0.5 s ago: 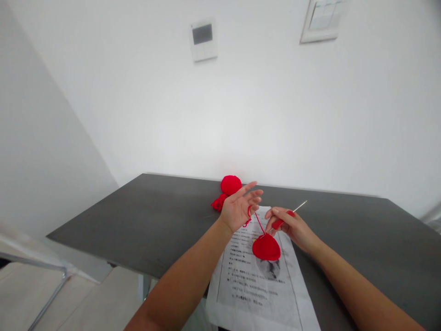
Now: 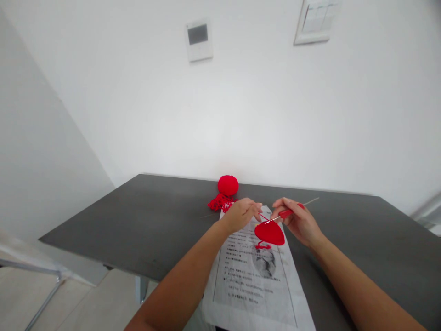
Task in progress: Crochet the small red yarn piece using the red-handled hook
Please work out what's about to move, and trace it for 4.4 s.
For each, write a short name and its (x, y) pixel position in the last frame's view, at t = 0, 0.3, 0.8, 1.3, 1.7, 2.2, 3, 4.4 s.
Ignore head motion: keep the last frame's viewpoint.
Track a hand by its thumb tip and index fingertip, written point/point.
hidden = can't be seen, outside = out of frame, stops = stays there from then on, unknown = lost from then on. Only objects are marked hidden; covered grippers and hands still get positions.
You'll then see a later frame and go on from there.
small red crocheted piece: (270, 234) (260, 221) (258, 218) (254, 221) (255, 221) (257, 218) (251, 223) (241, 216)
red-handled crochet hook: (291, 211) (290, 209) (293, 217) (289, 220) (291, 219) (279, 226) (282, 227) (290, 227)
left hand: (263, 204)/(262, 218) (265, 209)/(267, 203) (264, 213)/(265, 200) (265, 215)/(266, 204) (264, 215)/(265, 198) (261, 208)/(258, 191) (258, 219)/(264, 207) (252, 211)/(257, 200)
right hand: (282, 198)/(274, 208) (284, 198)/(273, 204) (275, 209)/(267, 212) (269, 215)/(264, 215) (269, 214)/(264, 213) (264, 214)/(259, 214) (264, 217)/(260, 215) (268, 218)/(262, 215)

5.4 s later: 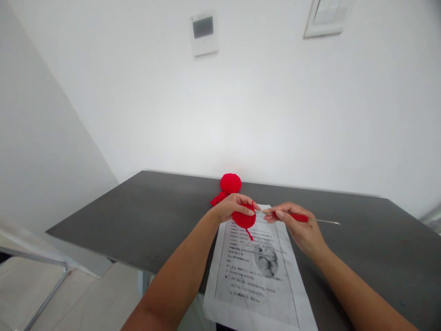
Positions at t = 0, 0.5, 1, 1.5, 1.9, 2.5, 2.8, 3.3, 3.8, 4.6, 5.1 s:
small red crocheted piece: (244, 217) (251, 219) (255, 217) (251, 219) (251, 217) (256, 217) (258, 214) (255, 217) (250, 215) (251, 218) (255, 223)
red-handled crochet hook: (298, 217) (290, 227) (297, 219) (298, 217) (297, 219) (283, 227) (281, 231) (282, 226) (288, 220) (294, 216) (289, 226)
left hand: (255, 215)/(258, 209) (261, 216)/(265, 205) (259, 208)/(261, 203) (257, 213)/(258, 209) (257, 211)/(259, 207) (261, 209)/(261, 197) (262, 206)/(262, 200) (258, 207)/(259, 198) (253, 208)/(256, 203) (256, 212)/(259, 206) (258, 217)/(260, 211)
right hand: (276, 212)/(271, 213) (270, 217)/(263, 215) (274, 209)/(269, 211) (276, 209)/(270, 214) (274, 210)/(266, 213) (267, 216)/(259, 212) (265, 217)/(257, 213) (266, 215)/(259, 212) (269, 213)/(262, 212) (272, 211)/(266, 213) (268, 219)/(259, 216)

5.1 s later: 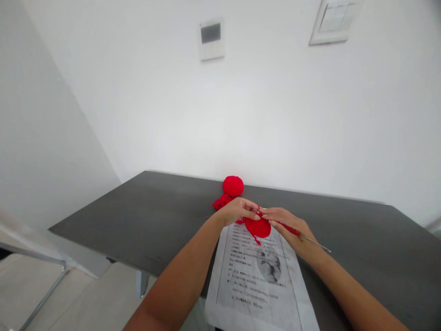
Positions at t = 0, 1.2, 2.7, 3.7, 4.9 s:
small red crocheted piece: (258, 226) (260, 223) (260, 222) (251, 225) (241, 220)
red-handled crochet hook: (293, 231) (297, 224) (278, 236) (292, 234) (299, 229)
left hand: (261, 221)/(263, 214) (266, 217)/(262, 191) (265, 212)/(261, 196) (257, 221)/(268, 203) (250, 217)/(263, 200)

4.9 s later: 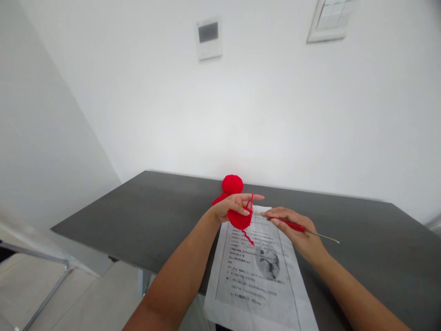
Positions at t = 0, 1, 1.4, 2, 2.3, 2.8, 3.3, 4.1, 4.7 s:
small red crocheted piece: (240, 218) (244, 219) (249, 221) (254, 218) (253, 218) (252, 220) (253, 218) (261, 216) (255, 218)
red-handled crochet hook: (296, 226) (297, 221) (293, 226) (296, 223) (300, 220) (303, 222) (293, 228) (281, 233) (288, 226)
left hand: (248, 215)/(262, 198) (254, 219)/(264, 202) (259, 219)/(266, 198) (260, 210)/(262, 194) (259, 210)/(262, 195) (259, 212)/(263, 197) (262, 212)/(261, 194) (266, 205)/(255, 187) (261, 211)/(254, 185)
right hand: (273, 219)/(268, 218) (275, 216)/(268, 217) (271, 217)/(265, 216) (273, 214)/(267, 213) (278, 211)/(272, 212) (277, 213)/(271, 218) (271, 217)/(263, 218) stops

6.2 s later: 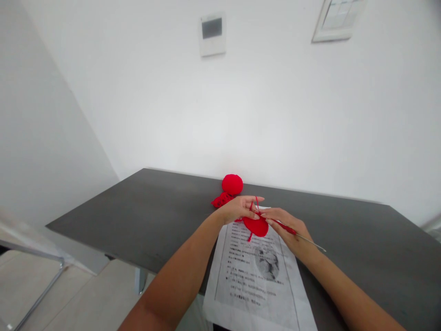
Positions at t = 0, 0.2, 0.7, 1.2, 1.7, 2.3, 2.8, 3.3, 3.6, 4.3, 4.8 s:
small red crocheted piece: (256, 225) (259, 222) (264, 216) (261, 221) (256, 222) (243, 218) (240, 220) (239, 221) (239, 221) (250, 222) (256, 219)
red-handled crochet hook: (289, 230) (292, 224) (288, 228) (291, 233) (293, 233) (297, 233) (299, 231) (301, 228) (300, 228) (299, 227) (298, 224)
left hand: (260, 219)/(266, 201) (263, 217)/(265, 196) (269, 210)/(261, 187) (261, 216)/(268, 200) (260, 218)/(271, 201) (252, 215)/(266, 198) (249, 217)/(265, 204) (248, 219)/(266, 209) (249, 219)/(267, 209) (260, 220)/(268, 207) (264, 216)/(268, 199)
right hand: (269, 220)/(261, 217) (271, 217)/(265, 215) (271, 213)/(267, 214) (270, 218)/(265, 215) (270, 223)/(264, 218) (274, 223)/(266, 219) (274, 223)/(267, 221) (277, 223)/(269, 224) (275, 222)/(269, 222) (275, 217)/(270, 216) (273, 216)/(268, 214)

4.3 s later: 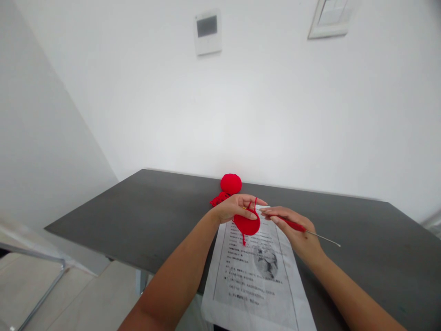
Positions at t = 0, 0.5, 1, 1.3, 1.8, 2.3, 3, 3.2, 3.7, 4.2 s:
small red crocheted piece: (247, 222) (254, 219) (252, 217) (252, 218) (252, 218) (256, 219) (261, 215) (262, 216) (255, 218) (251, 216)
red-handled crochet hook: (296, 225) (295, 223) (300, 218) (303, 218) (299, 222) (290, 229) (286, 233) (279, 231) (285, 226) (290, 221)
left hand: (257, 219)/(266, 206) (261, 215)/(265, 197) (259, 208)/(262, 198) (259, 210)/(262, 199) (258, 210)/(262, 197) (263, 210)/(262, 192) (265, 206)/(262, 194) (266, 208)/(261, 191) (258, 210)/(258, 192) (254, 209)/(257, 196)
right hand: (272, 216)/(267, 215) (270, 214)/(266, 213) (277, 209)/(271, 210) (279, 210)/(273, 214) (275, 211)/(268, 215) (269, 217)/(263, 214) (269, 218)/(262, 213) (266, 216)/(261, 213) (268, 217)/(262, 214) (270, 213)/(265, 215)

